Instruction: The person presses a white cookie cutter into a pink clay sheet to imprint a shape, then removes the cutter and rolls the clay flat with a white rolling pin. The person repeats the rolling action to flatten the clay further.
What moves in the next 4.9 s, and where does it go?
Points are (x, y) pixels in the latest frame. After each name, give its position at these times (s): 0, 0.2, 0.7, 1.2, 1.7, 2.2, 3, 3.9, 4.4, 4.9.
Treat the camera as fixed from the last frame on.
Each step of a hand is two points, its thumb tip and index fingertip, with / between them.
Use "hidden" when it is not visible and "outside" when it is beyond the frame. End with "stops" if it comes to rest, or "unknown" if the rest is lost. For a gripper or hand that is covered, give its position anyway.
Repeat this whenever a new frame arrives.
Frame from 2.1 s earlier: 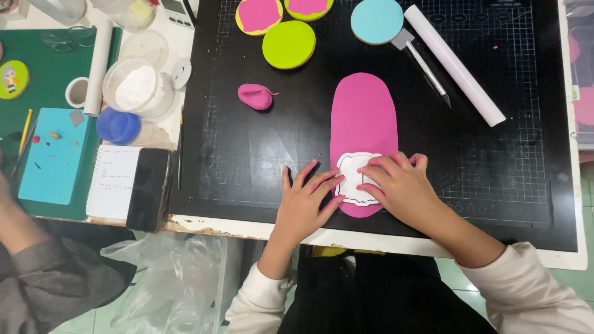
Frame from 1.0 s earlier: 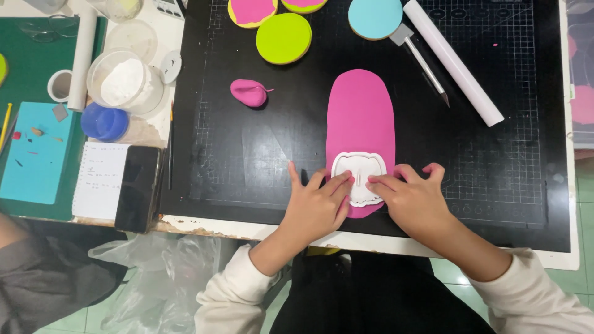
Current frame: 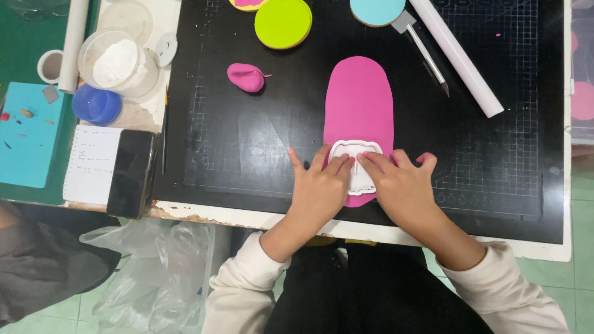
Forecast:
left hand: (341, 176)/(348, 162) (344, 180)/(348, 166) (349, 176)/(345, 162) (343, 174)/(340, 169) (341, 168)/(342, 161) (348, 174)/(345, 165) (350, 194)/(347, 142) (349, 201)/(348, 139) (349, 197)/(345, 138) (349, 197)/(343, 134)
right hand: (381, 172)/(365, 162) (384, 183)/(369, 177) (383, 183)/(373, 183) (381, 184)/(370, 182) (360, 173)/(360, 160) (361, 170)/(361, 157) (360, 172)/(361, 160) (355, 170)/(367, 170) (355, 162)/(363, 170) (355, 161)/(363, 169)

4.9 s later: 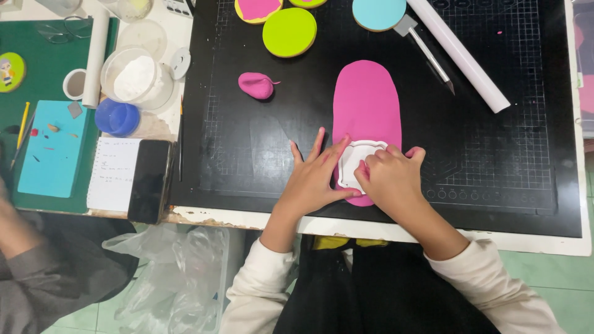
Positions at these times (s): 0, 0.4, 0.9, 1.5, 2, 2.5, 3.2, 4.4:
white outline cookie cutter: (363, 166) (363, 166) (363, 166) (367, 167) (371, 108) (367, 113) stops
white embossing stamp plate: (362, 165) (416, 146) (429, 151) (441, 148) stops
left hand: (358, 199)/(350, 137) (359, 196)/(345, 135) (356, 202)/(350, 137) (355, 201)/(348, 138) (336, 93)/(335, 68) (347, 112)/(346, 93) (344, 116)/(348, 95) (345, 133)/(347, 99)
right hand: (363, 164)/(371, 171) (427, 138)/(435, 166) (401, 159)/(418, 136) (381, 200)/(379, 157) (383, 141)/(390, 94) (379, 144)/(378, 100) (378, 146)/(377, 97) (374, 140)/(371, 94)

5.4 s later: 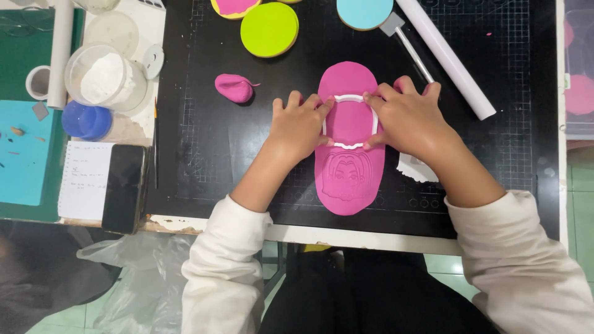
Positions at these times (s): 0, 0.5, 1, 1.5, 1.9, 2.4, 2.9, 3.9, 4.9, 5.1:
white embossing stamp plate: (419, 166) (422, 161) (425, 156) (426, 153) (424, 152) (345, 126) (345, 122) (350, 123) (347, 121) (345, 121)
left hand: (330, 140)/(331, 105) (333, 144)/(328, 101) (366, 146)/(360, 103) (365, 142)/(357, 113) (354, 137)/(340, 120) (287, 95)/(281, 112) (308, 114)/(305, 113) (339, 135)/(339, 113) (338, 139)/(341, 120) (336, 147)/(339, 132)
right hand: (368, 148)/(369, 104) (418, 172)/(423, 149) (422, 165)/(427, 149) (422, 163)/(427, 146) (420, 160)/(426, 145) (350, 129)/(350, 116) (350, 130)/(352, 117) (372, 126)/(365, 127) (372, 130)/(370, 133) (369, 131)/(368, 133)

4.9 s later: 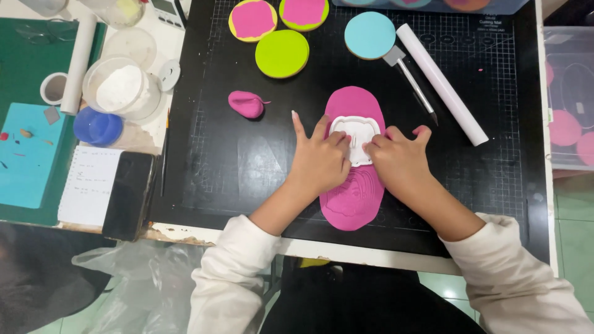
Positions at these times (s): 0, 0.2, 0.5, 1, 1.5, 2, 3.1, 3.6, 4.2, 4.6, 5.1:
white outline cookie cutter: (355, 141) (355, 141) (355, 141) (355, 141) (355, 141) (355, 141) (355, 141) (355, 141) (355, 141) (355, 141) (369, 123)
white embossing stamp plate: (355, 141) (354, 141) (355, 143) (353, 144) (353, 142) (352, 142) (350, 140) (350, 140) (423, 136) (418, 136) (419, 141)
left hand: (344, 157)/(347, 141) (343, 166)/(345, 152) (343, 163)/(344, 154) (344, 163)/(342, 156) (339, 161)/(332, 123) (345, 168)/(344, 120) (351, 169)/(346, 130) (350, 170)/(348, 105) (352, 174)/(348, 107) (350, 173)/(353, 108) (344, 168)/(316, 86)
right hand: (375, 151)/(373, 154) (372, 152)/(371, 154) (366, 159)/(366, 163) (376, 152)/(369, 155) (356, 149)/(358, 136) (353, 145)/(355, 135) (351, 131)/(360, 140) (351, 133)/(361, 143) (433, 128)/(437, 149) (400, 144)/(404, 117) (378, 164)/(377, 98)

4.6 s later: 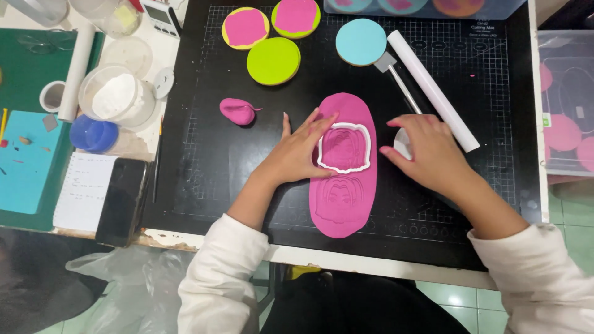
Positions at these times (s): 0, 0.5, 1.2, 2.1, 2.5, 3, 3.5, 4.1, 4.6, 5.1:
pink clay sheet: (343, 165) (343, 165) (343, 165) (343, 165) (343, 165) (343, 165) (343, 165) (346, 164) (344, 165) (338, 190)
white outline cookie cutter: (344, 148) (355, 130) (450, 184) (417, 199) (417, 197) (430, 186) (436, 186) stops
white embossing stamp plate: (405, 143) (407, 149) (409, 159) stops
left hand: (337, 180)/(339, 116) (328, 176)/(300, 95) (278, 121)/(277, 125) (320, 155)/(316, 124) (320, 154)/(320, 133) (318, 155)/(317, 129) (288, 145)/(300, 122) (285, 134)/(296, 114) (285, 133)/(295, 116) (322, 153)/(317, 129)
right hand: (386, 151)/(391, 124) (363, 172)/(361, 106) (435, 209)/(471, 173) (412, 231)/(427, 184) (415, 228)/(426, 186) (441, 217)/(432, 183) (430, 193)/(417, 170) (341, 102)/(343, 94) (342, 96)/(342, 93) (350, 160)/(343, 148)

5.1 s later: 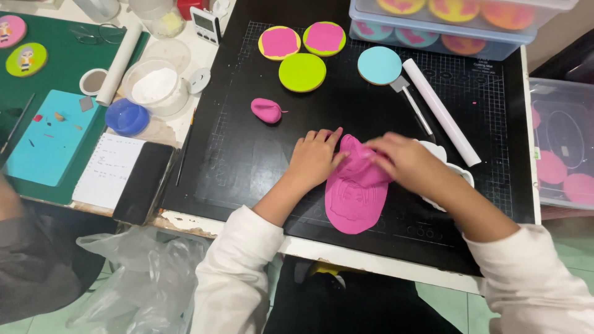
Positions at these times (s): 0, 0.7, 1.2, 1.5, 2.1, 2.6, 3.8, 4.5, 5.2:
pink clay sheet: (357, 186) (357, 185) (357, 206) (356, 205) (356, 218) (344, 206) (380, 238) (375, 256) (360, 269)
left hand: (344, 153)/(341, 131) (348, 141)/(357, 121) (357, 207)/(362, 171) (340, 230)/(339, 172) (354, 231)/(359, 187) (319, 183)/(343, 196) (364, 228)/(392, 188) (354, 284)/(354, 190) (326, 259)/(320, 179)
right hand: (371, 158)/(365, 148) (364, 150)/(364, 141) (374, 203)/(368, 191) (369, 224)/(371, 180) (370, 224)/(359, 204) (351, 246)/(342, 230) (386, 255)/(377, 190) (387, 270)/(361, 226) (367, 311)/(350, 240)

